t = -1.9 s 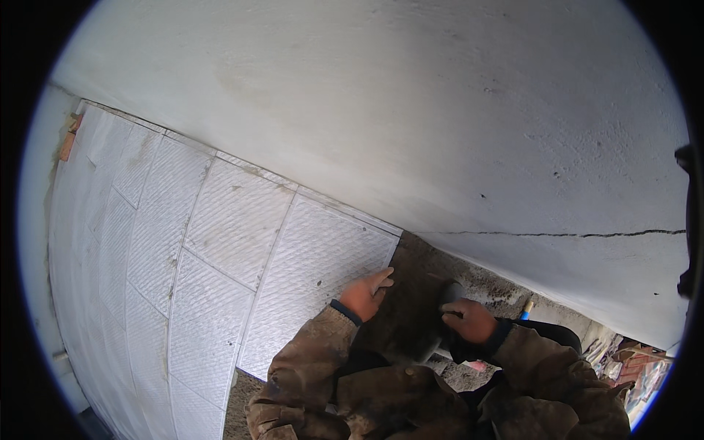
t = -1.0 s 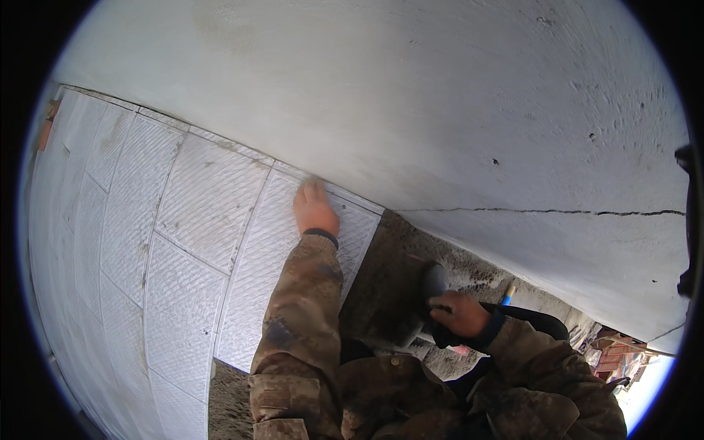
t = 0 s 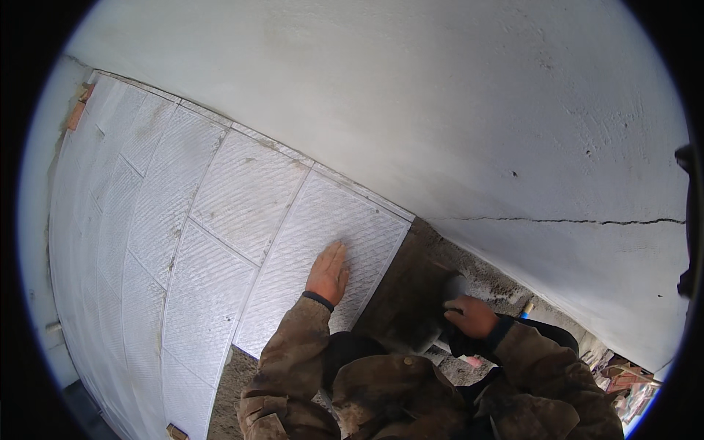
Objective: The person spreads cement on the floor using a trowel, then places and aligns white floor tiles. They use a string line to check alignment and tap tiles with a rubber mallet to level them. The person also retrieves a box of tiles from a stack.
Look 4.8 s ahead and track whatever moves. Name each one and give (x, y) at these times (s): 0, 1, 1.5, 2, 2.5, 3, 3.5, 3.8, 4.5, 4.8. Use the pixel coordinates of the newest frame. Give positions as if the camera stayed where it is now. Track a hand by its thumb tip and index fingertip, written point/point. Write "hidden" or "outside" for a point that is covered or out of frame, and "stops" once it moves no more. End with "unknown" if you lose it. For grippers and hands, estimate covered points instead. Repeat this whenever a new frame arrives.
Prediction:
left hand: (345, 271)/(344, 247) (309, 313)/(293, 298) (311, 312)/(295, 297) (312, 311)/(296, 296) (311, 310)/(296, 296) (302, 316)/(288, 303) (290, 323)/(281, 312) (339, 337)/(333, 321) (357, 395)/(344, 383) (382, 410)/(372, 399)
right hand: (448, 317)/(447, 305) (438, 318)/(438, 307) (437, 317)/(437, 306) (436, 316)/(436, 306) (439, 316)/(439, 304) (465, 312)/(464, 299) (482, 315)/(480, 301) (477, 310)/(475, 297) (463, 279)/(462, 272) (509, 319)/(509, 310)

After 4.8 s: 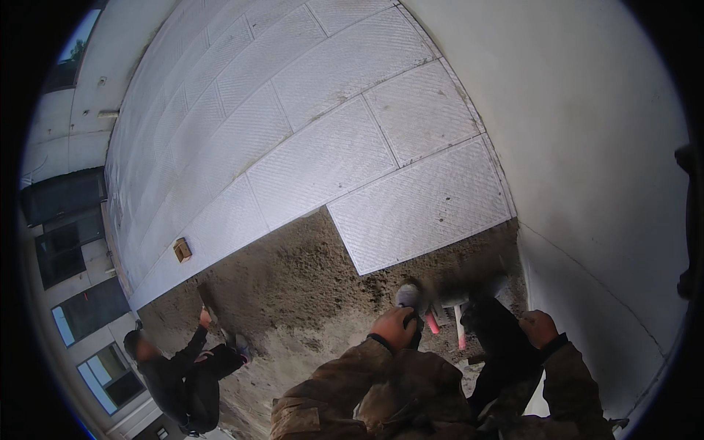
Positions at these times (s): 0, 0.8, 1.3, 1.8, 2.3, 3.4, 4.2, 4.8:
left hand: (414, 321)/(410, 309) (398, 407)/(400, 401) (372, 405)/(373, 396) (344, 414)/(347, 408) (332, 407)/(332, 398) (248, 329)/(249, 325) (235, 237)/(231, 230) (234, 232)/(235, 231)
right hand: (521, 323)/(523, 319) (559, 356)/(557, 362) (529, 395)/(534, 389) (425, 405)/(433, 408) (441, 364)/(450, 362) (362, 386)/(369, 379) (324, 369)/(331, 367) (323, 362)/(329, 361)

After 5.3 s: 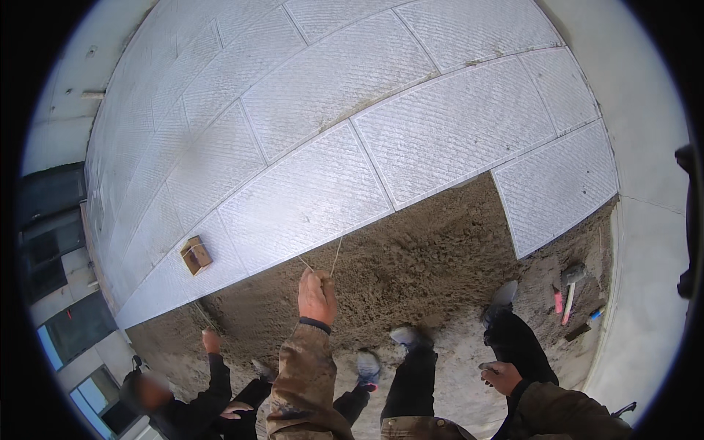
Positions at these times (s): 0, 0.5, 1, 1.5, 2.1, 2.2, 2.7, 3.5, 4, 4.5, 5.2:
thin white string line with nail: (328, 275) (407, 434) outside outside hidden hidden hidden hidden hidden hidden (664, 328)
left hand: (328, 280)/(324, 277) (402, 431)/(398, 429) outside/(368, 436) (388, 421)/(382, 409) unknown
right hand: (483, 373)/(482, 370) (469, 342)/(436, 331) unknown

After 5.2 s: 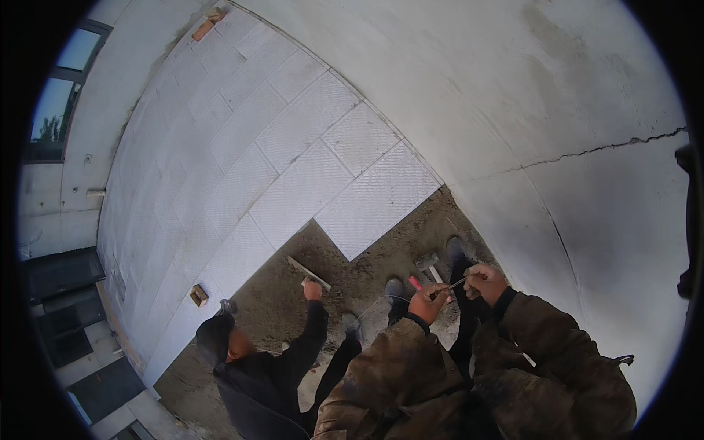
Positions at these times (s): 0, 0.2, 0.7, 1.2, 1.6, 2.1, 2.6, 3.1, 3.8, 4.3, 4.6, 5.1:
thin white string line with nail: (451, 287) (456, 272) (440, 245) (431, 227) (432, 224) (435, 224) (436, 223) (436, 223) (437, 221) (436, 221) (427, 220) (420, 218)
left hand: (447, 295)/(446, 291) (456, 276)/(455, 274) (434, 255)/(434, 255) (427, 232)/(427, 231) (428, 229)/(428, 229) (430, 228)/(430, 227) (432, 227)/(432, 227) (432, 227)/(432, 227) (434, 227)/(434, 227) (434, 226)/(434, 226) (422, 226)/(424, 226) (415, 225)/(416, 225)
right hand: (470, 279)/(467, 277) (474, 258)/(470, 256) (459, 221)/(458, 219) (446, 200)/(445, 200) (444, 193)/(445, 194) stops

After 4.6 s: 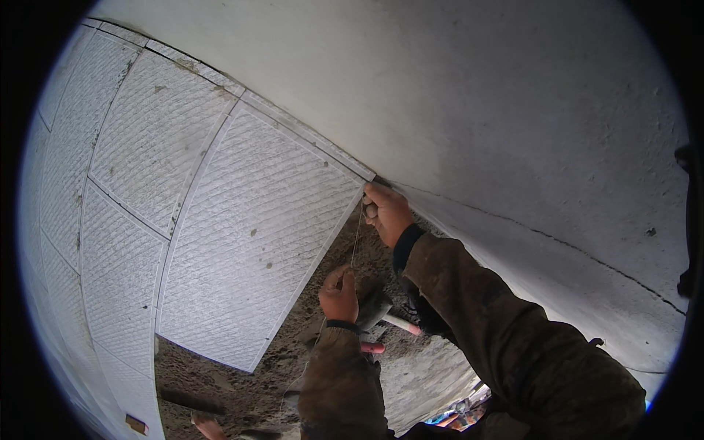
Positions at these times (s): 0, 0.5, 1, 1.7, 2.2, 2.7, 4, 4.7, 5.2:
thin white string line with nail: (353, 255) (338, 258) (340, 259) (334, 259) (323, 262) (327, 262) (318, 270) (316, 272) (314, 276)
left hand: (348, 271)/(349, 266) (333, 272)/(332, 268) (335, 273)/(336, 269) (329, 273)/(330, 269) (318, 273)/(317, 271) (323, 274)/(321, 270) (317, 279)/(315, 278) (315, 281)/(314, 282) (314, 285)/(314, 285)

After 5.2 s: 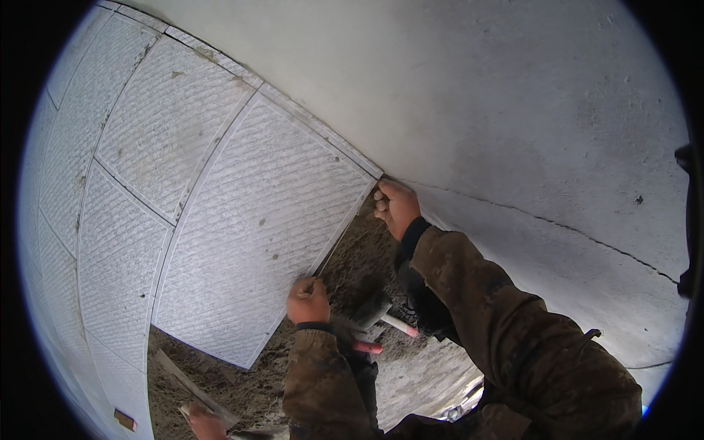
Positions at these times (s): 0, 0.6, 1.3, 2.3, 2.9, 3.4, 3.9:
thin white string line with nail: (317, 272) (321, 271) (322, 270) (308, 274) (296, 301) (290, 306) (279, 314)
left hand: (317, 281)/(316, 281) (317, 280)/(315, 281) (320, 279)/(318, 280) (317, 274)/(315, 272) (295, 303)/(294, 299) (290, 307)/(288, 306) (284, 308)/(283, 308)
right hand: (383, 181)/(377, 182) (379, 175)/(377, 182) (382, 178)/(378, 184) (326, 189)/(332, 181) (304, 192)/(311, 184) (315, 196)/(318, 185) (316, 171)/(321, 152)

